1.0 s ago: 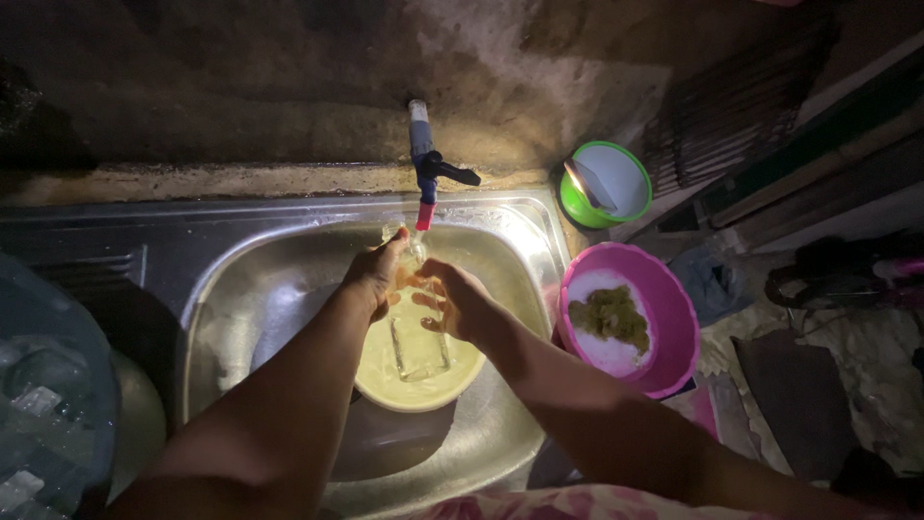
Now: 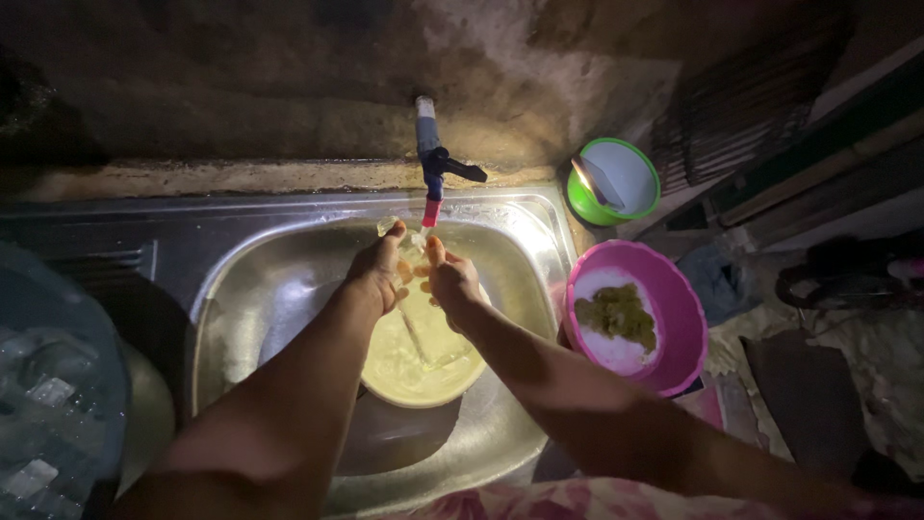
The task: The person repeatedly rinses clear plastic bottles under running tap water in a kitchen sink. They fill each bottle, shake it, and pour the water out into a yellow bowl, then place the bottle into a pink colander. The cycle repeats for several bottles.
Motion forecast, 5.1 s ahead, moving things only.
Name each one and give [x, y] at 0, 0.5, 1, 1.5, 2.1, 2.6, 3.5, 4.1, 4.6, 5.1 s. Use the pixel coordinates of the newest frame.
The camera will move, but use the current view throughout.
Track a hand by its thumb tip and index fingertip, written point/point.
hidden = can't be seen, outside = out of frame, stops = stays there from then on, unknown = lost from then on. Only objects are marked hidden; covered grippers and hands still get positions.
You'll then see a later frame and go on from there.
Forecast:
clear plastic bottle: [424, 303] [417, 303] [396, 253] [393, 254] [423, 304] [423, 303] [422, 301] [421, 300] [420, 306] [401, 317]
left hand: [400, 222]/[398, 243] [410, 233]/[412, 250] [336, 182]/[337, 198] [380, 183]/[359, 178] [439, 252]/[422, 232] [442, 246]/[423, 225] [442, 243]/[428, 227] [437, 246]/[424, 233] [341, 252]/[367, 271] [296, 288]/[358, 287]
right hand: [428, 239]/[419, 253] [430, 238]/[424, 242] [434, 249]/[432, 253] [429, 271]/[417, 268] [422, 350]/[421, 312] [422, 345]/[422, 309] [420, 344]/[423, 308] [422, 345]/[416, 311] [463, 322]/[465, 287] [529, 247]/[488, 242]

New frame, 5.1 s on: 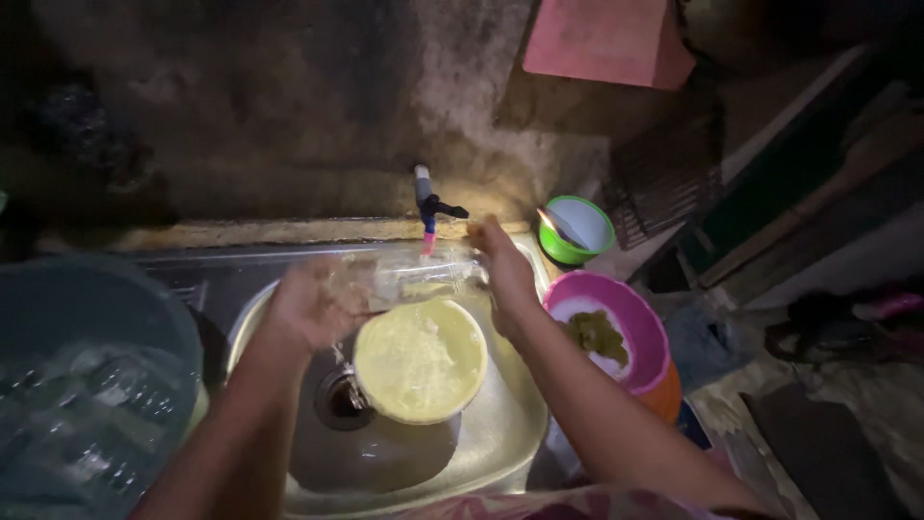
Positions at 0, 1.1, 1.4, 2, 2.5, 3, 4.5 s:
clear plastic bottle: [409, 280] [410, 280] [420, 272] [390, 249] [372, 250] [326, 275] [366, 312]
left hand: [340, 257]/[379, 262] [347, 214]/[366, 228] [345, 218]/[380, 237] [292, 202]/[341, 220] [271, 175]/[318, 202] [245, 272]/[286, 254] [381, 286]/[349, 248]
right hand: [491, 223]/[466, 231] [487, 273]/[457, 278] [505, 248]/[485, 256] [480, 220]/[456, 227] [470, 221]/[444, 226] [384, 204]/[411, 175] [417, 279]/[386, 282]

